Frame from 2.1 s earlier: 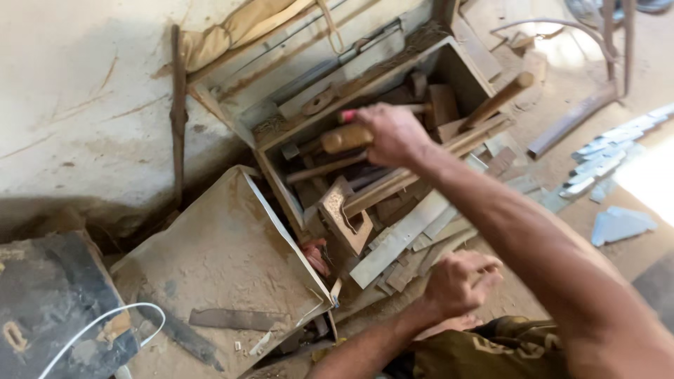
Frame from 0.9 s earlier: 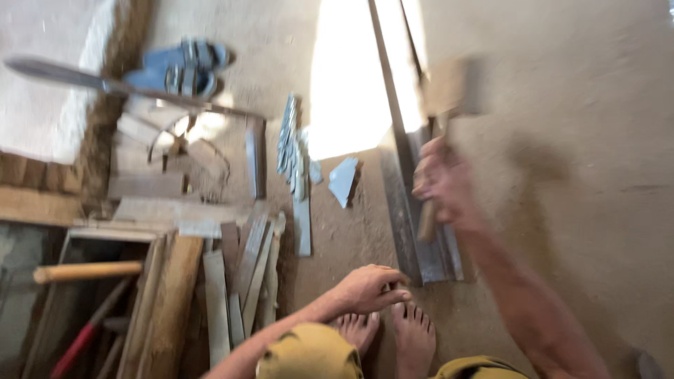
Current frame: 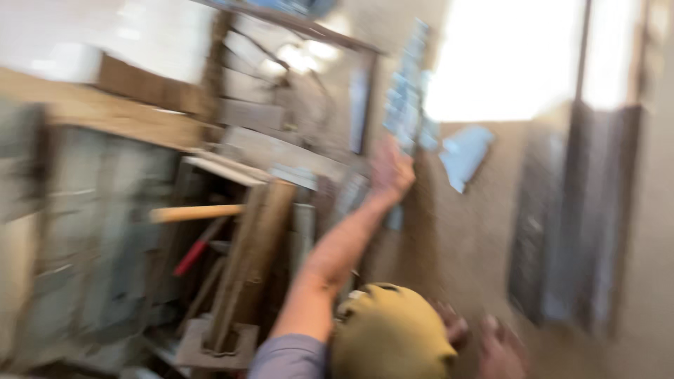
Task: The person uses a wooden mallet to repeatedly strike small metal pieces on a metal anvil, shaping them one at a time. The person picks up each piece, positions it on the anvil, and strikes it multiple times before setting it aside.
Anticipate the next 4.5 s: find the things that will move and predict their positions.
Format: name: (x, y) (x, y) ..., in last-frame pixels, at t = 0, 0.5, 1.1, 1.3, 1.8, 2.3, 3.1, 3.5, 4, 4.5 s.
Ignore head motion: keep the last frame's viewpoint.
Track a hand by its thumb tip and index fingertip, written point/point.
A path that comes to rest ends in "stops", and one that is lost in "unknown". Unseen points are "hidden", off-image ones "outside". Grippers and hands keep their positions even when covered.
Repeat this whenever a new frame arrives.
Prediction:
wooden mallet: outside (666, 261) outside outside (648, 246) outside outside (620, 304) (663, 317) outside
curved shiny metal piece: hidden (398, 131) (616, 214) (593, 219) (568, 231) (581, 242) (589, 250) (576, 250) (469, 249) (477, 247)
left hand: (414, 151)/(392, 123) (405, 144)/(397, 136) (510, 205)/(524, 193) (519, 212)/(542, 209) (542, 239)/(541, 213) (538, 242)/(536, 217) (533, 248)/(533, 226) (536, 248)/(533, 227) (453, 243)/(457, 224) (401, 148)/(396, 143)
right hand: (493, 309)/(497, 302) (622, 309)/(613, 315) outside (614, 321)/(604, 326) (623, 343)/(639, 358) (651, 370)/outside (630, 345)/(636, 365) (612, 352)/(626, 370) (614, 366)/(603, 378) outside

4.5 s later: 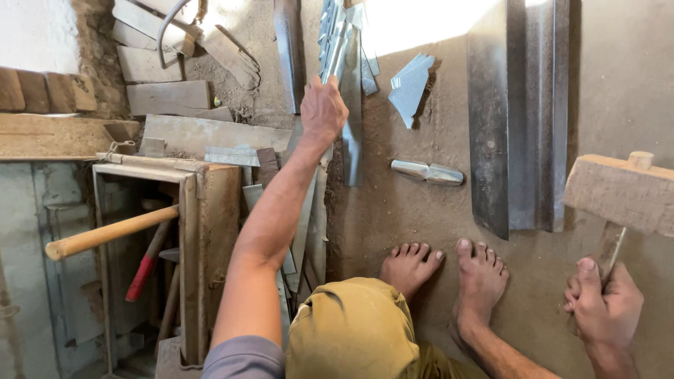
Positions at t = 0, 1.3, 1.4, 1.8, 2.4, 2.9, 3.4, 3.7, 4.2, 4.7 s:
wooden mallet: (623, 202) (581, 118) outside (592, 194) (581, 119) (598, 181) (624, 187) (663, 158) (660, 157) (549, 177)
curved shiny metal piece: (337, 55) (509, 135) (520, 134) (510, 139) (517, 139) (433, 158) stops
curved shiny metal piece: hidden hidden hidden hidden hidden hidden (336, 54) (463, 95) (522, 148) (508, 149)
left hand: (338, 92)/(331, 88) (493, 145)/(488, 120) (493, 148)/(489, 123) (493, 151)/(489, 127) (498, 151)/(499, 125) (410, 148)/(406, 123) (338, 79)/(332, 77) (414, 108)/(422, 107) (491, 172)/(487, 138) (487, 164)/(486, 138)
right hand: (584, 260)/(578, 273) (579, 217)/(594, 231) (597, 239)/(609, 255) (572, 226)/(591, 237) (583, 214)/(601, 233) (575, 252)/(569, 269) (593, 261)/(577, 278) (615, 245)/(630, 245) (622, 264)/(636, 247) (574, 231)/(593, 247)

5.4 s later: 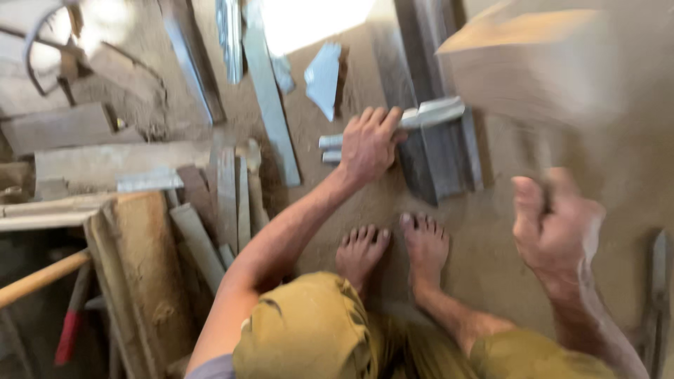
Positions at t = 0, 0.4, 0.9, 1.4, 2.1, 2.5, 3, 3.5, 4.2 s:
wooden mallet: (532, 79) (562, 132) (516, 139) (535, 143) (504, 129) (557, 229) (511, 113) (528, 144) (514, 145)
curved shiny metal piece: (421, 115) (402, 141) (366, 187) stops
curved shiny metal piece: hidden hidden (219, 41) (276, 31) (415, 135) (428, 134) (429, 135) (371, 111) (331, 120)
left hand: (401, 135)/(398, 114) (384, 164)/(379, 141) (240, 53)/(209, 50) (263, 69)/(262, 63) (406, 156)/(399, 128) (405, 156)/(399, 133) (407, 155)/(400, 130) (355, 132)/(349, 114) (228, 30)/(199, 10)
right hand: (503, 178)/(506, 191) (522, 207)/(514, 230) (512, 207)/(502, 227) (513, 212)/(505, 227) (507, 222)/(512, 208) (490, 210)/(506, 218) (508, 201)/(516, 217) (510, 219)/(505, 235) (505, 216)/(497, 234)

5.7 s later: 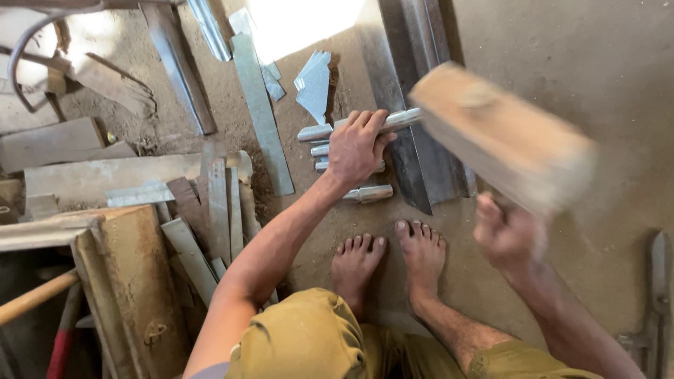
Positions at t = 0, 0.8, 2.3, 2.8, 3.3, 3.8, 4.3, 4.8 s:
wooden mallet: (503, 142) (489, 88) (481, 138) (500, 97) (536, 107) (444, 148) (519, 130) (479, 124)
curved shiny metal piece: (400, 119) (413, 114) (266, 108) stops
curved shiny metal piece: hidden hidden (194, 9) (405, 111) (414, 124) (398, 128) (410, 122) (338, 64)
left hand: (395, 134)/(384, 111) (393, 134)/(381, 117) (193, 22)/outside (374, 111)/(390, 108) (400, 144)/(391, 117) (397, 141)/(388, 119) (398, 137)/(388, 125) (324, 90)/(323, 83)
right hand: (476, 189)/(491, 195) (486, 182)/(500, 193) (488, 209)/(488, 224) (501, 185)/(514, 170) (518, 204)/(519, 190) (470, 193)/(486, 191) (497, 199)/(507, 210) (488, 202)/(496, 221)

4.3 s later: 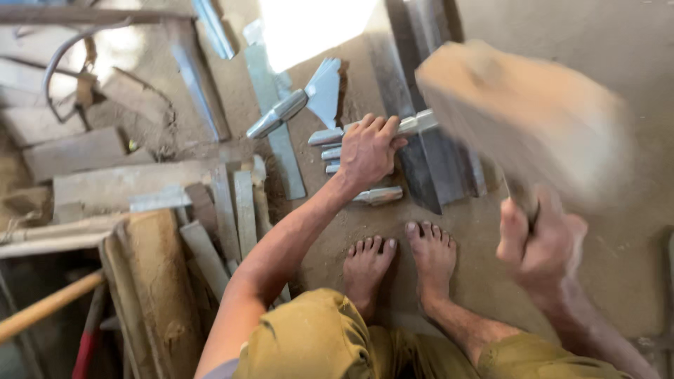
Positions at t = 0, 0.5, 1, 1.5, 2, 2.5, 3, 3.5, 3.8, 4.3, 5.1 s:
wooden mallet: (521, 126) (484, 123) (514, 126) (524, 116) (484, 125) (453, 86) (445, 124) (520, 82) (548, 158) (539, 195) (547, 200)
steel rail anvil: (411, 84) (411, 84) (411, 84) (411, 84) (411, 84) (411, 84) (411, 84) (411, 84) (411, 84) (411, 84) (424, 97)
curved shiny metal piece: (415, 123) (343, 70) (275, 84) stops
curved shiny metal piece: (215, 28) (215, 28) (203, 17) (376, 57) (408, 111) (409, 111) (403, 113) (416, 105) (304, 130) (292, 139) (292, 139)
left hand: (404, 139)/(394, 126) (331, 95)/(330, 89) (228, 20)/(206, 14) (342, 67)/(361, 77) (401, 125)/(394, 103) (402, 126)/(393, 104) (404, 127)/(392, 105) (397, 123)/(392, 105) (296, 149)/(288, 133) (388, 194)/(391, 196) (435, 190)/(442, 189)
right hand: (502, 194)/(513, 205) (495, 200)/(505, 219) (516, 203)/(511, 218) (518, 196)/(514, 211) (485, 173)/(497, 177) (482, 177)/(502, 185) (477, 172)/(503, 183) (510, 174)/(524, 189) (550, 212)/(569, 214) (525, 219)/(558, 199) (436, 202)/(480, 144)

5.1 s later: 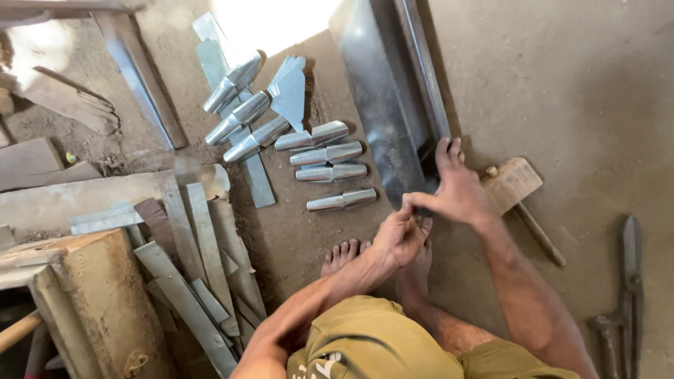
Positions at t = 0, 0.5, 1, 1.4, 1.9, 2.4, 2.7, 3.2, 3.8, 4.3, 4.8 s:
steel rail anvil: (392, 100) (464, 98) (435, 94) (457, 183) stops
left hand: (407, 189)/(414, 188) (448, 172)/(451, 169) (418, 187)/(419, 182) (396, 267)/(396, 245) (365, 248)/(361, 236) (365, 245)/(352, 235) (364, 241)/(345, 240) (359, 248)/(346, 243) (358, 242)/(341, 241) (361, 243)/(345, 242) (357, 248)/(351, 242)
right hand: (409, 201)/(449, 141) (485, 137)/(495, 162) (468, 149)/(469, 173) (423, 250)/(423, 242) (419, 236)/(425, 233) stops

